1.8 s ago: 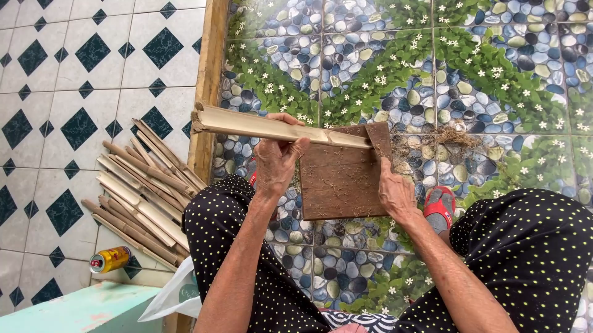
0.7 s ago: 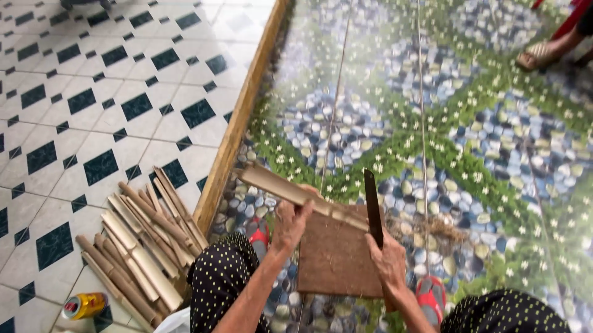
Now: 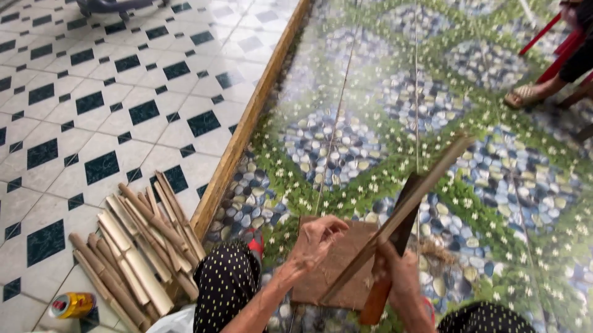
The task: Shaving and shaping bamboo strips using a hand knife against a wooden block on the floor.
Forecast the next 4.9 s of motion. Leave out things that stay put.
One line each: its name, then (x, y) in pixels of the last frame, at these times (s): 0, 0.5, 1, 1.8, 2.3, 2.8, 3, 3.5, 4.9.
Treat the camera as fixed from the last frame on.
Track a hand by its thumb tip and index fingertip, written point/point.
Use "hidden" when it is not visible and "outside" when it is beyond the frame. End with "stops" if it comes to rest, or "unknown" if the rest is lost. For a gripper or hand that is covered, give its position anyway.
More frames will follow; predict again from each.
split bamboo strip: (394, 224) (364, 243) (310, 213) (300, 218) (301, 219) (304, 219) (304, 219) (305, 220) (305, 225)
knife with orange wooden handle: (393, 245) (384, 253) (371, 272) (372, 270) (366, 270) (351, 269) (359, 271) (348, 270) (375, 278)
left hand: (342, 236)/(346, 228) (367, 264)/(364, 225) (317, 209)/(319, 203) (318, 218)/(317, 213) (317, 218)/(315, 212) (323, 221)/(320, 215) (322, 219)/(320, 215) (323, 219)/(320, 215) (324, 231)/(323, 224)
right hand: (378, 240)/(379, 259) (383, 235)/(377, 232) (375, 252)/(365, 252) (374, 254)/(372, 257) (364, 249)/(362, 257) (349, 251)/(342, 254) (357, 251)/(351, 255) (346, 253)/(339, 258) (374, 259)/(372, 266)

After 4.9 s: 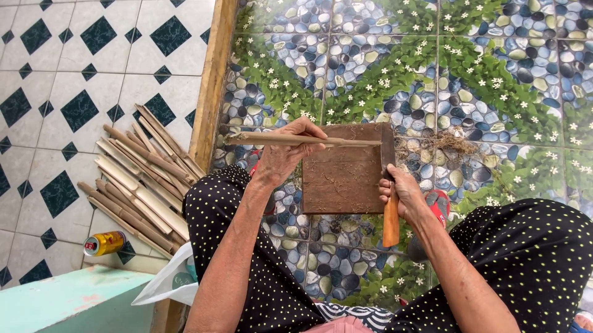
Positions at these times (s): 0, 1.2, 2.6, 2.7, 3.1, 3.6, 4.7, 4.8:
split bamboo strip: (304, 141) (307, 139) (289, 125) (289, 127) (298, 129) (307, 131) stops
knife with orange wooden handle: (389, 183) (358, 187) (377, 184) (371, 185) (354, 179) (346, 175) (366, 173) (362, 173)
left hand: (327, 144)/(325, 137) (332, 140)/(328, 134) (312, 126)/(299, 124) (312, 126)/(298, 126) (315, 127)/(302, 126) (321, 127)/(307, 127) (309, 136)/(303, 130) (312, 137)/(305, 131)
right hand: (388, 164)/(385, 172) (354, 174)/(344, 176) (379, 172)/(370, 176) (373, 169)/(366, 173) (354, 159)/(347, 169) (342, 155)/(337, 168) (363, 152)/(358, 163) (360, 150)/(355, 162)

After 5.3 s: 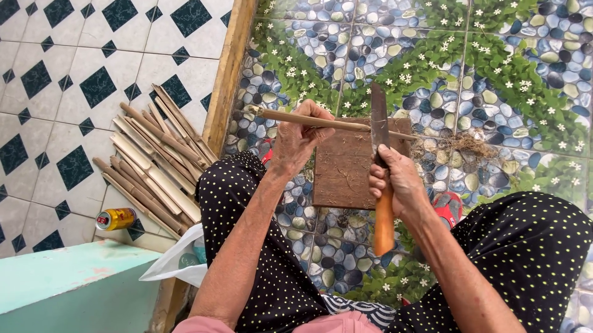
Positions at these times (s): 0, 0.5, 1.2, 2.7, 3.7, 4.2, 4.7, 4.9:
split bamboo strip: (334, 124) (337, 126) (339, 126) (360, 129) (390, 98) (310, 116) (319, 141) (318, 143)
knife with orange wooden handle: (382, 166) (383, 170) (372, 170) (314, 181) (405, 141) (427, 136) (380, 164) (383, 165)
left hand: (334, 130)/(327, 123) (338, 131)/(330, 124) (339, 130)/(332, 123) (344, 118)/(349, 124) (374, 151)/(370, 114) (342, 129)/(330, 128) (354, 142)/(349, 138) (353, 142)/(349, 140)
right hand: (381, 145)/(375, 157) (383, 146)/(378, 159) (372, 149)/(366, 166) (312, 181)/(303, 194) (378, 152)/(395, 161) (403, 141)/(408, 136) (383, 173)/(379, 164) (386, 175)/(382, 161)

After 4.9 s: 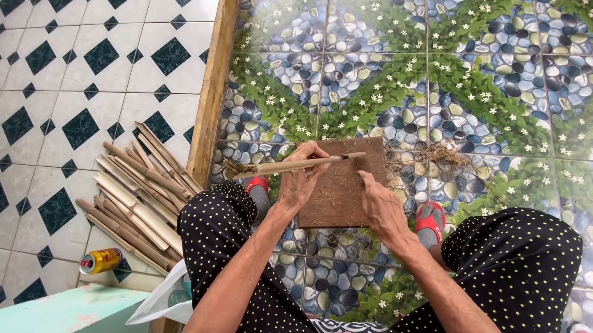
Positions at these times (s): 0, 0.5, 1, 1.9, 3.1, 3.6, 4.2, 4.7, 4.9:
split bamboo strip: (298, 165) (301, 173) (287, 144) (283, 138) (262, 131) (291, 135) (295, 130) (287, 132) (286, 134)
knife with orange wooden handle: (363, 180) (373, 177) (394, 170) (454, 152) (439, 157) (408, 178) (391, 194) (384, 195) (382, 195)
left hand: (330, 161)/(326, 159) (332, 167)/(330, 165) (309, 155)/(308, 153) (275, 136)/(278, 131) (289, 137)/(287, 122) (332, 151)/(324, 135) (329, 146)/(321, 133) (307, 135)/(301, 124) (306, 138)/(298, 125)
right hand: (367, 189)/(362, 177) (375, 189)/(375, 193) (386, 164)/(381, 159) (419, 154)/(427, 150) (421, 151)/(429, 150) (397, 167)/(398, 164) (386, 188)/(385, 184) (384, 179)/(381, 187) (379, 177)/(377, 186)

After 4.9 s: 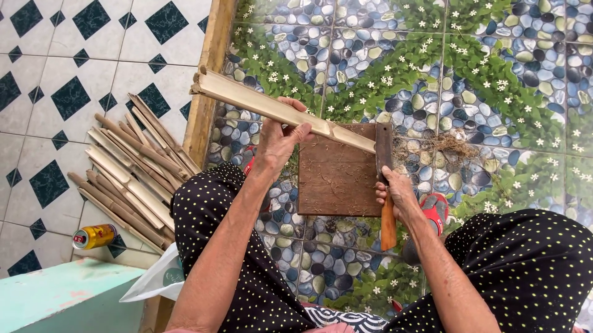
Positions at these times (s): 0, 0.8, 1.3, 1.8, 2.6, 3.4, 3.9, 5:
split bamboo strip: (289, 115) (298, 122) (300, 123) (294, 126) (297, 124) (297, 130) (301, 135) (288, 119)
knife with orange wooden handle: (385, 183) (370, 183) (352, 178) (381, 177) (372, 180) (382, 181) (371, 182) (384, 195)
left hand: (310, 120)/(302, 106) (316, 130)/(309, 115) (317, 131)/(311, 117) (317, 132)/(313, 116) (319, 130)/(316, 115) (323, 135)/(322, 127) (324, 137)/(324, 131) (316, 127)/(302, 116)
right hand: (383, 165)/(381, 175) (369, 163)/(367, 176) (347, 155)/(345, 172) (384, 161)/(379, 170) (368, 157)/(364, 171) (383, 161)/(378, 172) (369, 159)/(365, 174) (384, 180)/(375, 186)

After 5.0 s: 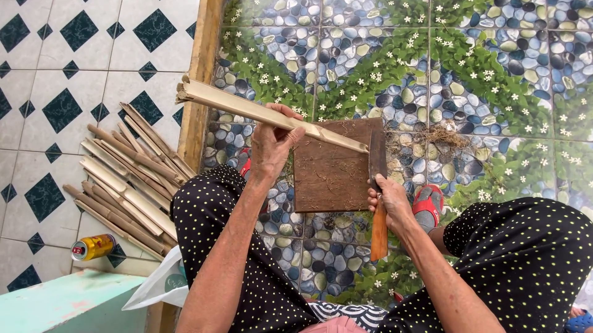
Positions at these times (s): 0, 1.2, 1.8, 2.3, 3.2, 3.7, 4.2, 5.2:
split bamboo strip: (278, 119) (275, 120) (283, 120) (291, 123) (373, 148) (388, 153) (395, 157) (383, 169)
knife with orange wooden handle: (378, 190) (356, 188) (371, 183) (355, 181) (415, 132) (422, 136) (449, 137) (524, 115)
left hand: (306, 125)/(291, 115) (305, 124)/(288, 121) (301, 126)/(290, 125) (304, 131)/(294, 128) (380, 157)/(369, 154) (386, 148)/(381, 151) (396, 178)/(388, 184) (373, 186)/(370, 187)
right hand: (377, 174)/(369, 181) (355, 166)/(349, 177) (371, 165)/(365, 174) (355, 159)/(349, 172) (393, 135)/(393, 134) (411, 123)/(414, 131) (452, 115)/(450, 118) (503, 100)/(503, 108)

